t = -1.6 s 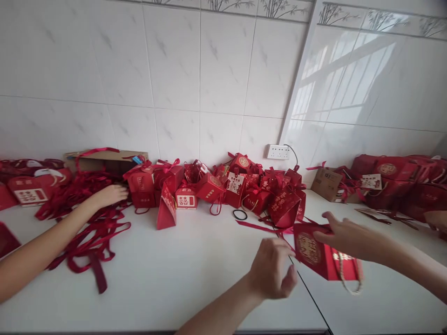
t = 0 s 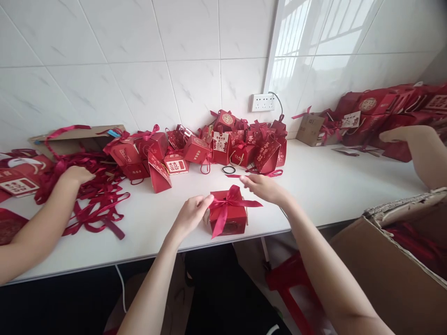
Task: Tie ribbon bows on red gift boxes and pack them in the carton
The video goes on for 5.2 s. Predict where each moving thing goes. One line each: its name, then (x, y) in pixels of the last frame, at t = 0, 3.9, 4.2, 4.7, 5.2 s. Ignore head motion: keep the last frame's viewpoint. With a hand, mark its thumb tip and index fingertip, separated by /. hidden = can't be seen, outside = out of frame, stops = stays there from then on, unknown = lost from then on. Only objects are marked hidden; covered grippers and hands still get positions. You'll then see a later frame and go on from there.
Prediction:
red triangular gift box with gold lettering: (159, 173) (179, 190) (233, 204) (237, 219) (238, 218)
left hand: (212, 198)/(203, 212) (172, 189)/(170, 186) (247, 230)/(240, 207) (235, 197)/(235, 203) (237, 192)/(231, 186)

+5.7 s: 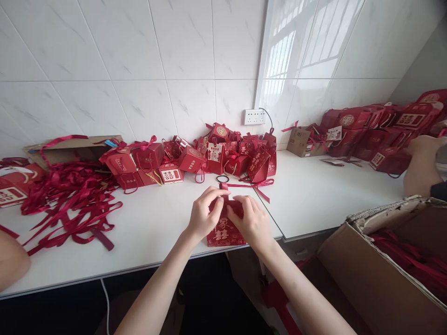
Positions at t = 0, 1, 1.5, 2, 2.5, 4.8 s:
red triangular gift box with gold lettering: (226, 223) (226, 224) (226, 222) (227, 222) (226, 224) outside
left hand: (221, 198)/(231, 196) (222, 202)/(228, 189) (221, 204)/(216, 197) (221, 203)/(218, 196) (221, 204)/(223, 200) (344, 257)/(353, 244)
right hand: (231, 204)/(233, 201) (232, 206)/(227, 202) (231, 202)/(226, 203) (224, 196)/(224, 190) (229, 203)/(227, 198) unknown

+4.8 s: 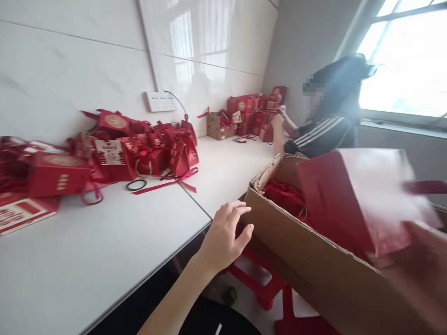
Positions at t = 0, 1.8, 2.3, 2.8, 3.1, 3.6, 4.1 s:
red gift box with bow and gold emblem: outside outside outside outside outside (155, 226) (168, 223)
left hand: (249, 224)/(253, 209) (266, 218)/(275, 200) (95, 217)/(106, 206) outside (2, 209)/outside (150, 270)/(133, 260) (130, 231)/(130, 221)

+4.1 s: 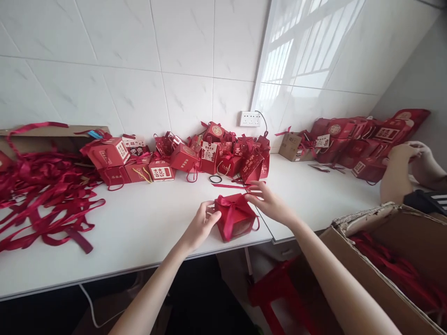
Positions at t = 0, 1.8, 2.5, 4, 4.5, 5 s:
red gift box with bow and gold emblem: (235, 216) (233, 219) (295, 251) hidden hidden hidden
red triangular gift box with couple picture: hidden (150, 175) (150, 175) (150, 175) (138, 176) (194, 202)
right hand: (243, 197)/(245, 186) (241, 230)/(243, 193) (298, 275)/(339, 240) unknown

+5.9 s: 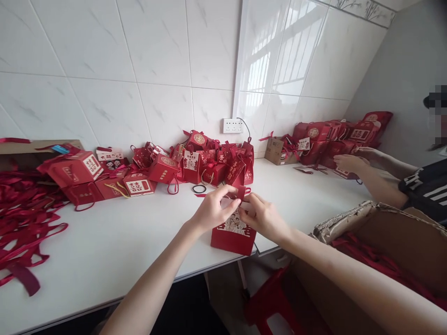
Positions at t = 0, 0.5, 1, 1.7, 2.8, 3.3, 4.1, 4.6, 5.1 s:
red triangular gift box with couple picture: (235, 226) (238, 228) (238, 229) (237, 230) (220, 243) (242, 272) (299, 253) hidden hidden
left hand: (237, 200)/(238, 197) (234, 202)/(246, 195) (235, 202)/(246, 194) (234, 207)/(232, 202) (224, 260)/(192, 239) (216, 290)/(206, 256) (249, 235)/(259, 234) outside outside
right hand: (243, 208)/(243, 209) (245, 205)/(245, 210) (246, 206)/(248, 212) (245, 206)/(243, 210) (255, 203)/(253, 198) (257, 198)/(267, 213) (344, 249)/(334, 248) unknown

